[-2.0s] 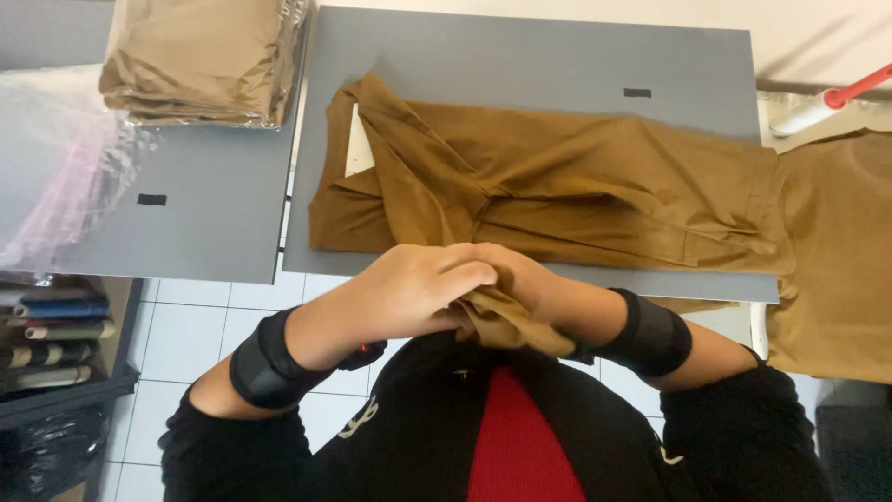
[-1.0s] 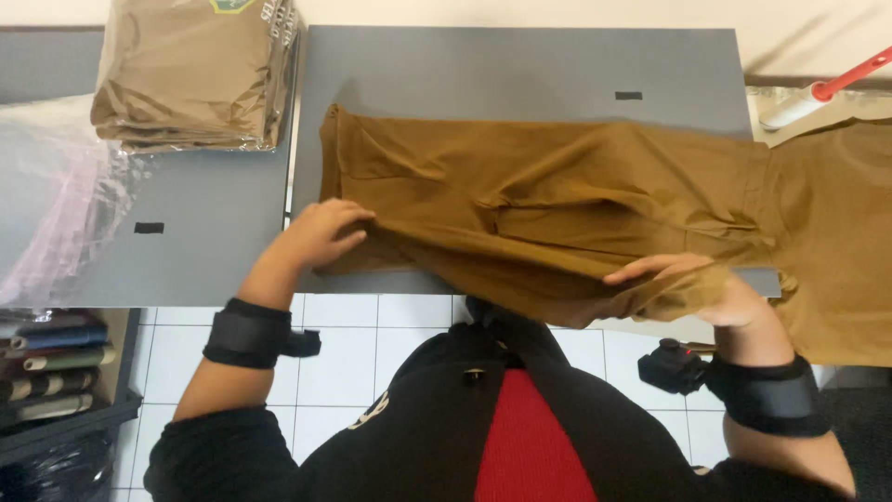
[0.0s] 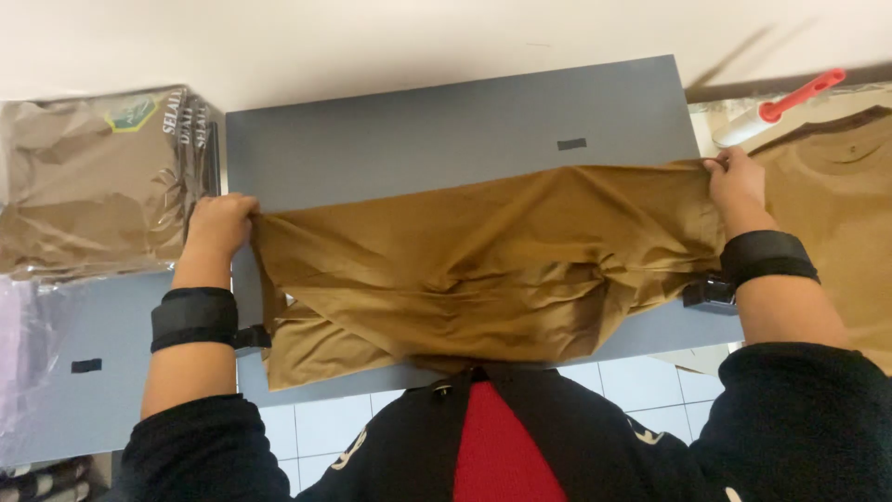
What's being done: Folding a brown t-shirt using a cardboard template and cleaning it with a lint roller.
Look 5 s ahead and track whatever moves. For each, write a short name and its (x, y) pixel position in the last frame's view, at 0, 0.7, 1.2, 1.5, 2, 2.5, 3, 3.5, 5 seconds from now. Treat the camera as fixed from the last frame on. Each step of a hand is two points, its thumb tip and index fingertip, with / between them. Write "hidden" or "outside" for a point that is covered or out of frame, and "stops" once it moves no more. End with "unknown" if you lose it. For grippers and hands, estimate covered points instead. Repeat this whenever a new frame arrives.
brown long-sleeved t-shirt: (488, 268) (493, 250) (495, 223) (493, 211) (469, 203) (465, 203) (474, 208) (480, 206) (478, 217)
left hand: (245, 217)/(255, 211) (257, 233)/(257, 222) (320, 262)/(327, 246) (343, 276)/(344, 242) (337, 264)/(339, 255) (343, 277)/(333, 266) (343, 279)/(325, 252) (336, 280)/(312, 249) (334, 288)/(315, 259)
right hand: (705, 165)/(720, 161) (696, 229)/(711, 213) (634, 230)/(646, 216) (570, 263)/(581, 237) (707, 389)/(722, 349) (744, 486)/(691, 433) (683, 129)/(679, 120) (683, 194)/(733, 188) (706, 127)/(719, 125)

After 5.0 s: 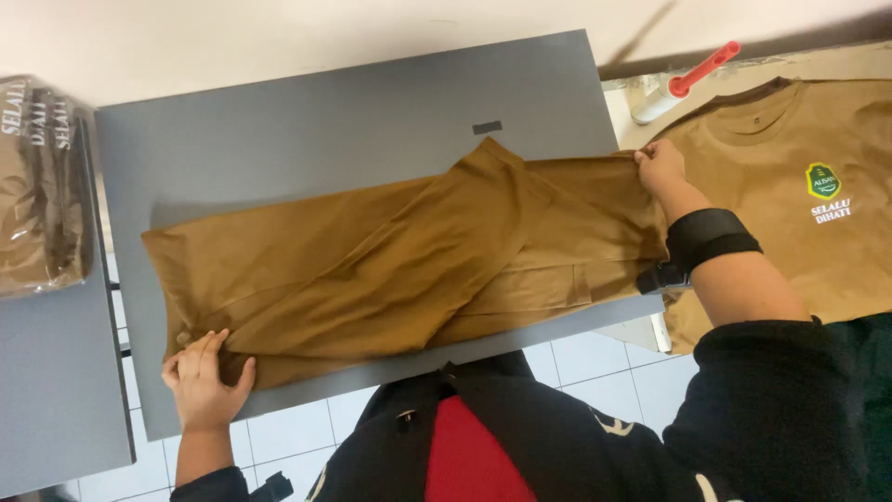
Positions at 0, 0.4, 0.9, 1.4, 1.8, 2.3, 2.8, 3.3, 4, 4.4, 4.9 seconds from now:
brown long-sleeved t-shirt: (411, 262) (409, 257) (410, 260) (382, 287) (375, 297) (404, 270) (395, 256) (390, 257) (392, 263) (390, 260) (396, 253)
left hand: (251, 361)/(224, 334) (249, 359)/(222, 331) (261, 354)/(233, 326) (270, 355)/(245, 324) (242, 355)/(234, 342) (231, 286)/(216, 262) (206, 268)/(190, 259) (186, 268)/(175, 267) (281, 303)/(303, 268) (324, 344)/(333, 298) (307, 370)/(304, 327)
right hand: (636, 152)/(648, 149) (624, 190)/(657, 153) (502, 173)/(522, 161) (555, 321)/(569, 304) (563, 452)/(586, 432) (597, 228)/(616, 211) (570, 193)/(587, 187) (587, 166)/(596, 153) (588, 196)/(597, 175) (507, 257)/(506, 216) (504, 266)/(507, 222)

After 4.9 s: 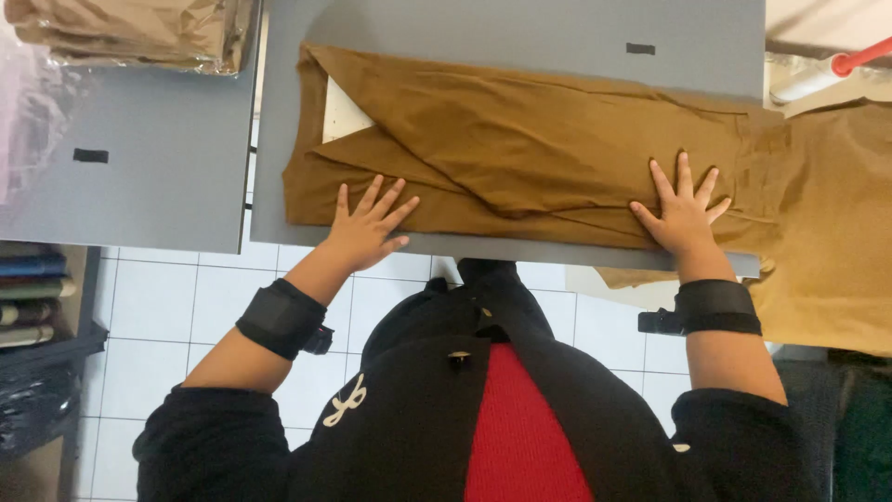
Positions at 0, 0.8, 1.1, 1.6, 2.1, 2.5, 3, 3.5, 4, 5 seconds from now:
brown long-sleeved t-shirt: (530, 156) (517, 161) (509, 164) (515, 161) (504, 172) (482, 176) (456, 176) (462, 173) (510, 175) (503, 209)
white cardboard template: (341, 114) (322, 122) (308, 122) (309, 125) (310, 134) (317, 138) stops
lint roller with red handle: (833, 68) (833, 68) (833, 68) (833, 68) (833, 68) (833, 68) (833, 68) (833, 68) (825, 84) (809, 114)
left hand: (406, 243)/(415, 200) (287, 196)/(271, 192) (268, 207)/(258, 204) (264, 213)/(261, 217) (270, 219)/(256, 224) (291, 216)/(289, 194) (397, 239)/(398, 197) (375, 224)/(363, 173) (342, 207)/(312, 159) (345, 213)/(319, 169)
right hand: (630, 207)/(652, 163) (742, 225)/(774, 222) (755, 250)/(771, 249) (798, 241)/(796, 242) (772, 247)/(772, 253) (650, 214)/(662, 183) (523, 249)/(519, 192) (531, 243)/(530, 184) (554, 232)/(546, 168) (879, 103)/(863, 75)

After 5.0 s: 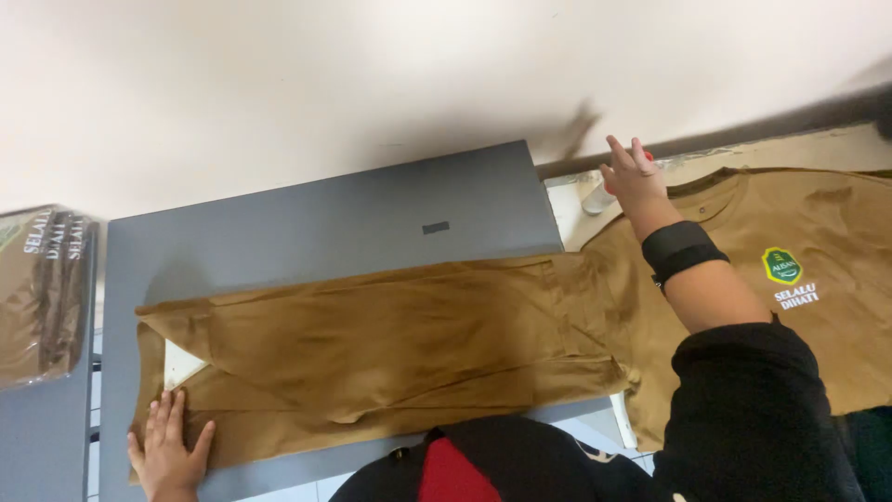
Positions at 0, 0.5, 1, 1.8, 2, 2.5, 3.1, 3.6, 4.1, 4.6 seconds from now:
brown long-sleeved t-shirt: (383, 356) (376, 351) (361, 310) (349, 347) (354, 352) (374, 326) (383, 330) (406, 322) (392, 350) (399, 324)
lint roller with red handle: (613, 187) (662, 249) (391, 351) (545, 325) (512, 323) (272, 369) (532, 287) (628, 293) (625, 289) (435, 385)
left hand: (217, 420)/(179, 389) (208, 424)/(173, 390) (215, 396)/(174, 364) (216, 438)/(208, 411) (212, 435)/(207, 410) (258, 376)/(253, 336) (258, 385)/(252, 336) (264, 387)/(257, 337) (251, 413)/(247, 357) (248, 398)/(240, 345)
right hand: (622, 177)/(602, 161) (675, 274)/(693, 265) (446, 356)/(458, 333) (563, 333)/(584, 323) (532, 328)/(550, 322) (349, 357)/(344, 335) (541, 300)/(553, 281) (607, 311)/(627, 320) (598, 317)/(618, 314) (462, 387)/(481, 386)

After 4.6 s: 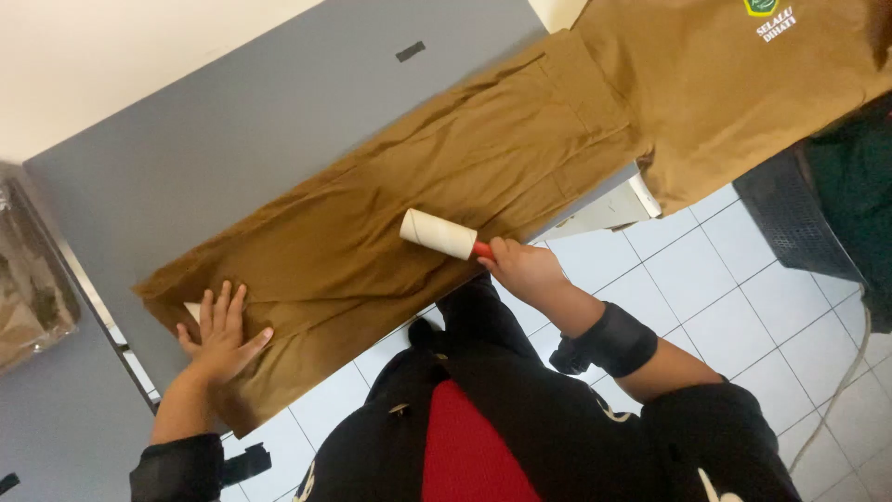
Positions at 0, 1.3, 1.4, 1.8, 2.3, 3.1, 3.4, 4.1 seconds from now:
brown long-sleeved t-shirt: (397, 223) (374, 223) (375, 227) (356, 238) (350, 228) (355, 231) (368, 251) (369, 275)
lint roller with red handle: (466, 245) (514, 216) (560, 184) (506, 197) (329, 345) (526, 109) (572, 30) (568, 14)
left hand: (272, 335)/(242, 288) (258, 333)/(227, 288) (258, 334)/(226, 291) (254, 333)/(221, 290) (224, 303)/(222, 273) (229, 308)/(218, 277) (221, 328)/(218, 299) (182, 357)/(187, 335)
right hand: (482, 261)/(502, 254) (530, 231)/(549, 232) (570, 200)/(591, 207) (526, 207)/(543, 210) (367, 344)/(383, 333) (583, 128)/(579, 102) (601, 33)/(597, 24) (573, 7)/outside

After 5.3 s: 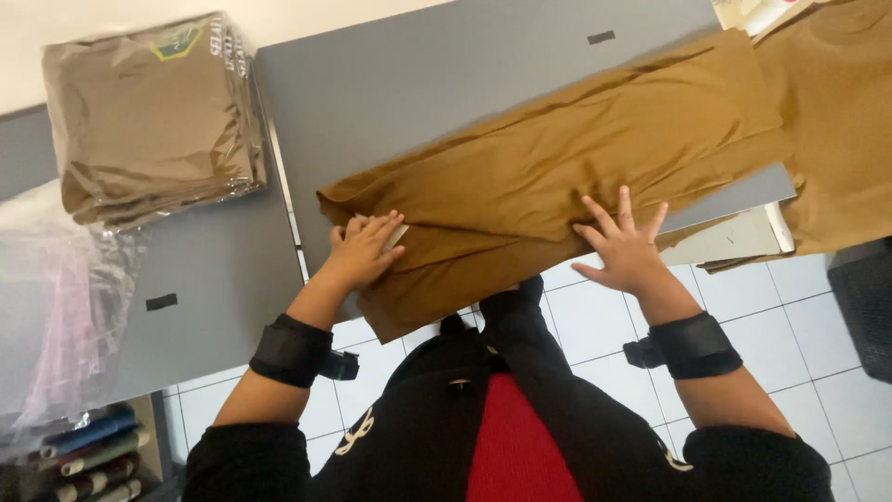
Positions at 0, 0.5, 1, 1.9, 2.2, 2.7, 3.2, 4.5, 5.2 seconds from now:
brown long-sleeved t-shirt: (551, 174) (556, 169) (574, 155) (644, 131) (629, 130) (557, 160) (529, 165) (496, 186) (501, 187)
white cardboard template: (396, 234) (387, 226) hidden hidden hidden (389, 214) (357, 226) (309, 217) (312, 214)
left hand: (401, 254)/(398, 216) (374, 217)/(367, 184) (357, 218)/(347, 188) (375, 234)/(369, 205) (356, 224)/(348, 200) (309, 234)/(305, 218) (331, 250)/(330, 223) (290, 292)/(282, 292) (309, 265)/(289, 246)
right hand: (574, 262)/(575, 225) (441, 309)/(414, 255) (534, 204)/(527, 199) (670, 193)/(652, 166) (632, 197)/(620, 163) (460, 292)/(435, 252) (669, 166)/(675, 140) (773, 182)/(781, 179) (749, 181)/(768, 165)

